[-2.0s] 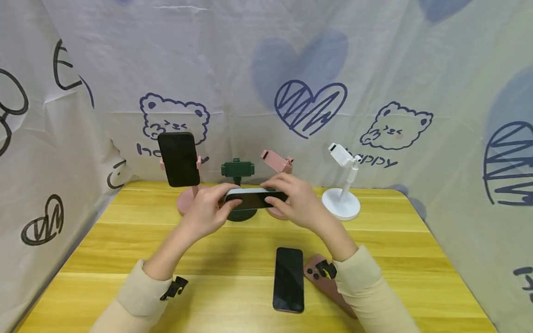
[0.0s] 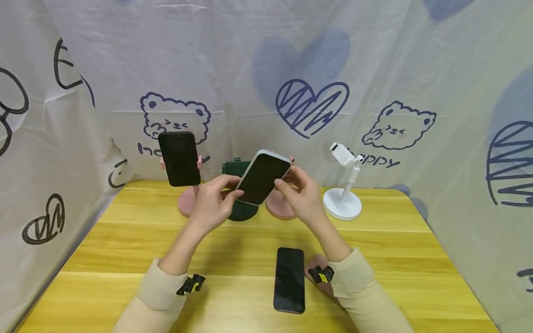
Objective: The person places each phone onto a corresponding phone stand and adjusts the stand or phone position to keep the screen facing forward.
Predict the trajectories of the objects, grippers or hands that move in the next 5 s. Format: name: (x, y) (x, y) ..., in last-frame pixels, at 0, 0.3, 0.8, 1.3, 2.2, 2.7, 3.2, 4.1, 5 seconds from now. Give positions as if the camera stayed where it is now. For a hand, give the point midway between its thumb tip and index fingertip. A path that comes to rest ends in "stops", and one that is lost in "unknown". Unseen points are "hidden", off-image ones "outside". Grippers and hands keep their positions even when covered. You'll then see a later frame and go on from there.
phone with pale blue edge: (262, 178) (260, 179) (260, 170) (250, 146) (245, 138) (245, 138) (246, 139) (244, 141) (237, 148)
left hand: (243, 187) (238, 184) (238, 175) (222, 160) (226, 164) (227, 164) (226, 165) (222, 164) (222, 164)
right hand: (275, 176) (271, 177) (269, 168) (259, 143) (254, 131) (250, 137) (251, 138) (250, 138) (242, 145)

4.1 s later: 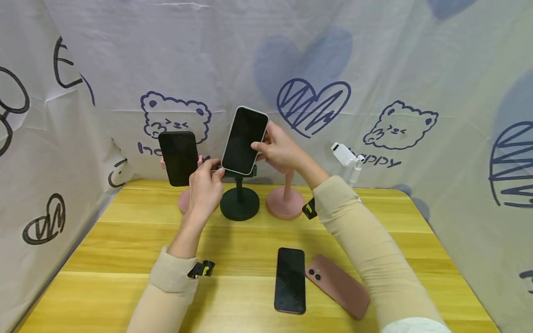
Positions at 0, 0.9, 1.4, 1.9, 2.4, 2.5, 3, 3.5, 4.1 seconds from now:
phone with pale blue edge: (245, 141) (237, 148) (236, 147) (238, 148) (237, 151) (237, 155) (236, 163) stops
right hand: (251, 138) (243, 145) (242, 135) (244, 138) (244, 142) (244, 144) (244, 150) (245, 147) (266, 147)

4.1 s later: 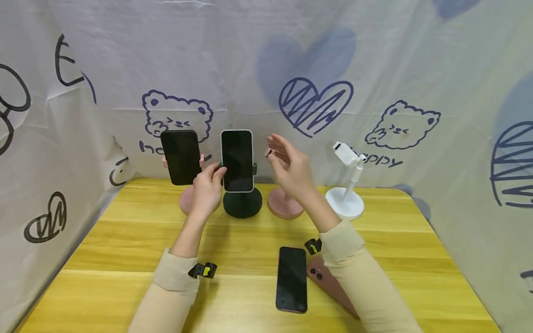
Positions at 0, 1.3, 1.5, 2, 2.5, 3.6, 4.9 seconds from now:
pink phone stand: (286, 196) (287, 182) (287, 182) stops
left hand: (225, 165) (225, 165) (225, 164) (228, 160) (269, 162) (282, 166) (282, 165)
right hand: (269, 146) (285, 173) (285, 172) (285, 175) (285, 175) (287, 175) (280, 259)

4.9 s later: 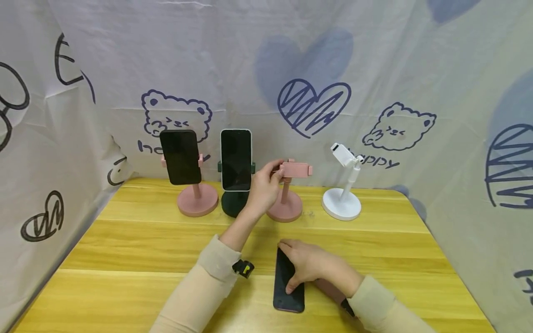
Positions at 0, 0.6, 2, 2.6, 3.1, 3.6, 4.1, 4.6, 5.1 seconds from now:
phone with purple edge: (289, 279) (288, 279) (297, 232) (303, 211) (293, 204) (292, 205) (293, 193) (297, 186) (304, 172)
left hand: (280, 165) (281, 165) (281, 165) (280, 190) (275, 199) (273, 200) (273, 195) (276, 193) (277, 177)
right hand: (278, 259) (276, 257) (301, 212) (308, 193) (301, 188) (300, 186) (310, 182) (298, 189) (307, 174)

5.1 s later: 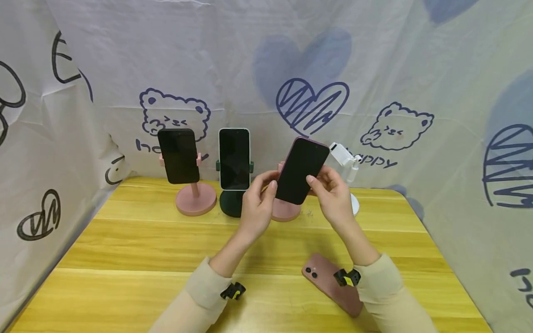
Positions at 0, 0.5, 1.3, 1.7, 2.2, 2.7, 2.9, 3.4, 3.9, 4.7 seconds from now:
phone with purple edge: (301, 171) (311, 139) (302, 136) (302, 138) (302, 139) (301, 140) (301, 141) (300, 145) stops
left hand: (275, 177) (276, 163) (278, 165) stops
right hand: (305, 174) (315, 143) (306, 137) (303, 142) (303, 143) (302, 144) (302, 145) (300, 148) (298, 149) (301, 140)

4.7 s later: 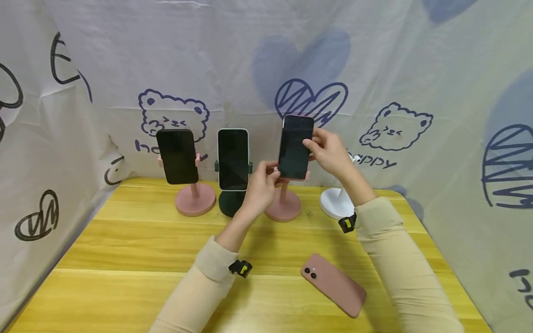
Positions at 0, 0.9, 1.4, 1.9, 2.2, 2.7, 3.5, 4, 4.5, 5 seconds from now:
phone with purple edge: (296, 147) (295, 152) (295, 154) (294, 157) (294, 158) (294, 160) (292, 165) stops
right hand: (299, 141) (299, 145) (300, 146) (299, 151) (299, 153) (299, 155) (300, 167) (299, 164) (300, 157) (322, 155)

